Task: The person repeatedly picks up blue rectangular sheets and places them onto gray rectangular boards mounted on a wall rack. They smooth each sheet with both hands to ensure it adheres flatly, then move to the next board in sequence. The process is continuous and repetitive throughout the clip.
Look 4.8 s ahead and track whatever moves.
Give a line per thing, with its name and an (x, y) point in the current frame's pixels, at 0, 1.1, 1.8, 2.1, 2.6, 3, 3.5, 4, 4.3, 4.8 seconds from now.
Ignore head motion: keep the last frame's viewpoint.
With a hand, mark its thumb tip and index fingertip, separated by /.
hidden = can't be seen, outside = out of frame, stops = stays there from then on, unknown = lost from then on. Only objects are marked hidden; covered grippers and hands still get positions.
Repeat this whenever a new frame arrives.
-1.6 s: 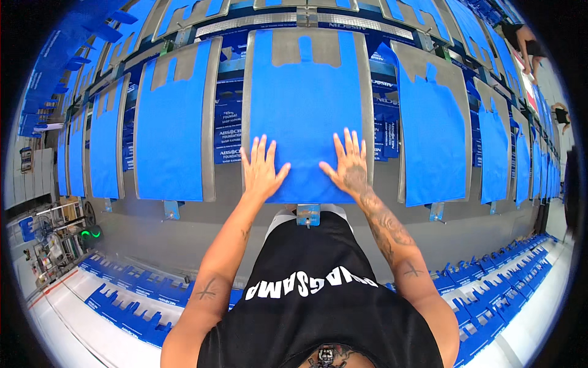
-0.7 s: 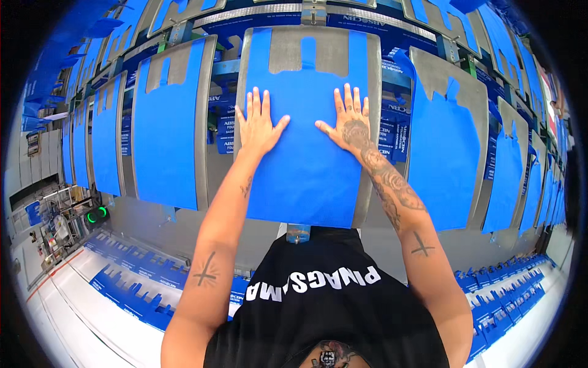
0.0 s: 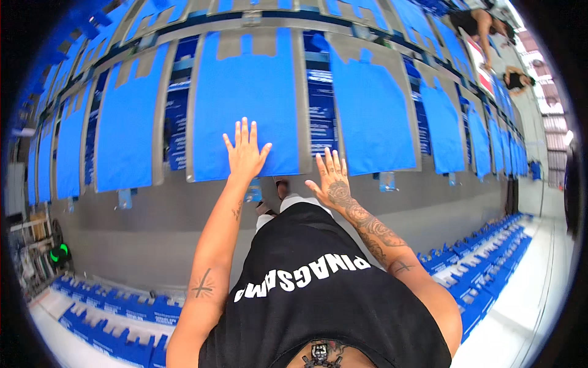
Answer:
blue fabric bag sheet: (374, 118) (362, 104) (410, 15) (368, 64) (367, 78) (422, 6) (393, 29) outside (377, 52) (360, 117)
left hand: (268, 147)/(252, 124) (350, 109)/(348, 104) outside (353, 90)/(342, 80) (355, 75)/(356, 74) outside outside outside (359, 56)/(356, 52) (341, 163)/(339, 163)
right hand: (310, 181)/(322, 154) (425, 131)/(424, 125) (478, 54)/(470, 47) (422, 106)/(421, 103) (418, 93)/(418, 90) (478, 44)/(480, 40) (448, 27)/(448, 25) (464, 34)/(464, 29) (436, 85)/(435, 82) (410, 156)/(408, 152)

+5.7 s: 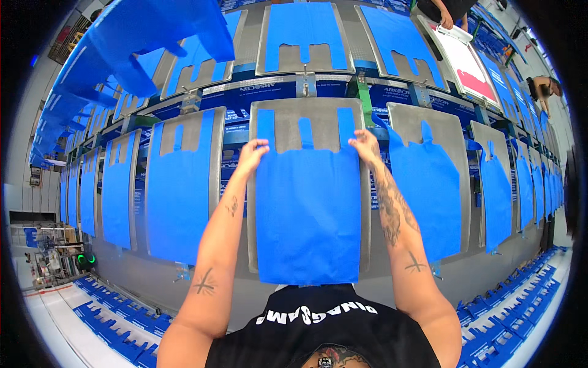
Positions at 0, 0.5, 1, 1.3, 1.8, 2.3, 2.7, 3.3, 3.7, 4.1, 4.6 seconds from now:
blue fabric bag sheet: (308, 212) (310, 178) (312, 169) (311, 170) (315, 172) (304, 167) (307, 164) (317, 173) (312, 166) (312, 165) (320, 165)
left hand: (268, 148)/(268, 142) (254, 93)/(255, 85) (275, 201)/(266, 180) (310, 248)/(309, 231) (317, 227)/(316, 216) (270, 222)/(269, 216) (296, 206)/(297, 202) (272, 220)/(265, 209) (300, 222)/(295, 214) (318, 226)/(311, 214) (263, 201)/(269, 192)
right hand: (349, 142)/(354, 133) (360, 86)/(362, 81) (346, 193)/(353, 174) (328, 242)/(333, 222) (339, 223)/(342, 213) (361, 217)/(363, 210) (311, 217)/(324, 195) (362, 212)/(360, 200) (347, 212)/(345, 198) (357, 208)/(355, 195) (386, 198)/(381, 183)

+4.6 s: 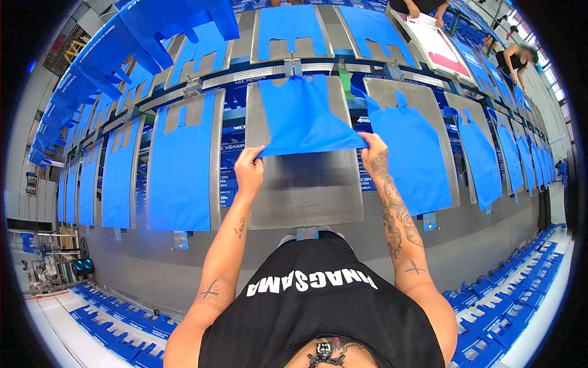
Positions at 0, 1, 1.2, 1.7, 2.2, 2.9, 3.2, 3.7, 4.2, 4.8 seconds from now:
blue fabric bag sheet: (305, 120) (303, 170) (298, 151) (285, 36) (299, 131) (301, 160) (303, 164) (301, 167) (317, 158) (317, 158)
blue fabric bag sheet: (415, 159) (415, 159) (415, 159) (415, 159) (415, 159) (415, 159) (415, 159) (415, 159) (415, 159) (403, 161)
left hand: (258, 157)/(262, 148) (263, 223)/(261, 218) (253, 173)/(254, 170) (198, 58)/(202, 51) (257, 182)/(257, 182) (260, 215)/(256, 214) (262, 219)/(256, 218) (272, 212)/(261, 198) (305, 201)/(289, 179) (369, 218)/(375, 195)
right hand: (367, 145)/(360, 132) (355, 212)/(355, 206) (351, 160)/(348, 160) (374, 34)/(373, 30) (350, 167)/(350, 168) (354, 204)/(357, 200) (355, 210)/(359, 205) (346, 204)/(355, 194) (326, 204)/(341, 179) (441, 216)/(441, 193)

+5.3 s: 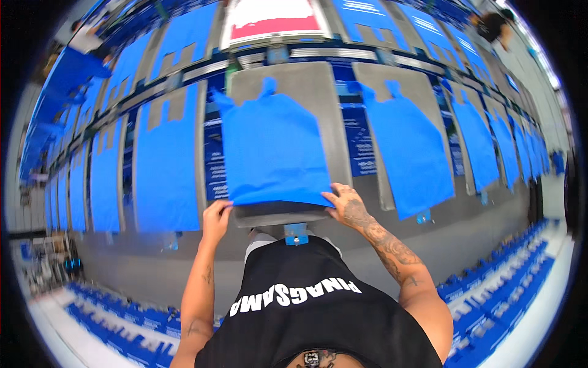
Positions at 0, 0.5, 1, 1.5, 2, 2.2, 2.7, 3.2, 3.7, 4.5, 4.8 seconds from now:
blue fabric bag sheet: (274, 152) (262, 66) (263, 44) (290, 158) (291, 170) (292, 171) (279, 93) (258, 5) (277, 111) (286, 147) (287, 155)
left hand: (229, 208)/(230, 205) (191, 47)/(189, 45) (168, 79)/(170, 67) (257, 223)/(255, 218) (258, 234)/(243, 210) (260, 247)/(258, 238) (211, 69)/(216, 72) (150, 34)/(158, 22) (233, 176)/(228, 165) (246, 210)/(242, 208) (248, 218)/(241, 215)
right hand: (330, 208)/(325, 193) (338, 32)/(333, 38) (388, 52)/(379, 42) (345, 201)/(351, 181) (338, 205)/(340, 182) (348, 229)/(347, 220) (340, 55)/(340, 56) (362, 8)/outside (341, 157)/(343, 148) (343, 193)/(347, 190) (344, 202)/(349, 200)

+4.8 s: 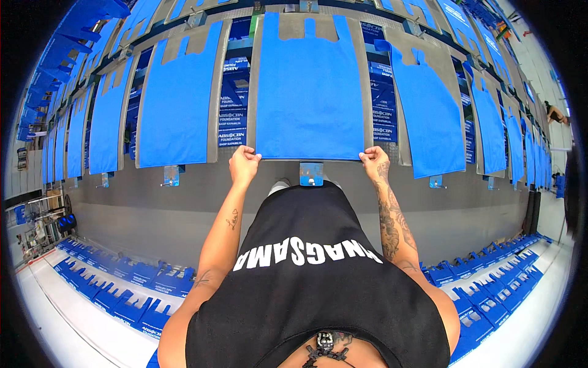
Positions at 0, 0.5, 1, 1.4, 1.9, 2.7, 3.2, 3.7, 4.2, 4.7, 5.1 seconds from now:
left hand: (259, 157)/(252, 153) (259, 160)/(251, 153) (283, 128)/(268, 106) (276, 47)/(263, 34) (271, 33)/(262, 20) (263, 24)/(261, 23) (258, 23)/(255, 23) (285, 61)/(272, 42) (286, 74)/(270, 57) (286, 104)/(272, 86) (291, 137)/(272, 116)
right hand: (360, 154)/(365, 153) (360, 157)/(366, 154) (352, 70)/(356, 60) (342, 25)/(338, 20) (339, 31)/(340, 26) (342, 29)/(342, 25) (352, 25)/(349, 21) (338, 57)/(344, 40) (350, 37)/(360, 31) (353, 31)/(358, 26) (327, 80)/(338, 61)

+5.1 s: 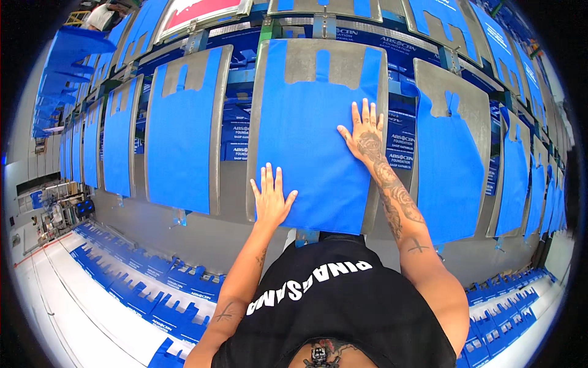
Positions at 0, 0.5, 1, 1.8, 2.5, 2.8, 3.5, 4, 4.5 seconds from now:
blue fabric bag sheet: (450, 177) (450, 177) (450, 177) (452, 163) (535, 61) (497, 86) (437, 146) (437, 155) (439, 163)
left hand: (295, 191)/(276, 168) (292, 198)/(272, 179) (351, 197)/(342, 173) (434, 199)/(435, 194) unknown
right hand: (339, 129)/(354, 104) (352, 208)/(369, 183) (454, 226)/(463, 214) (485, 204)/(485, 200) unknown

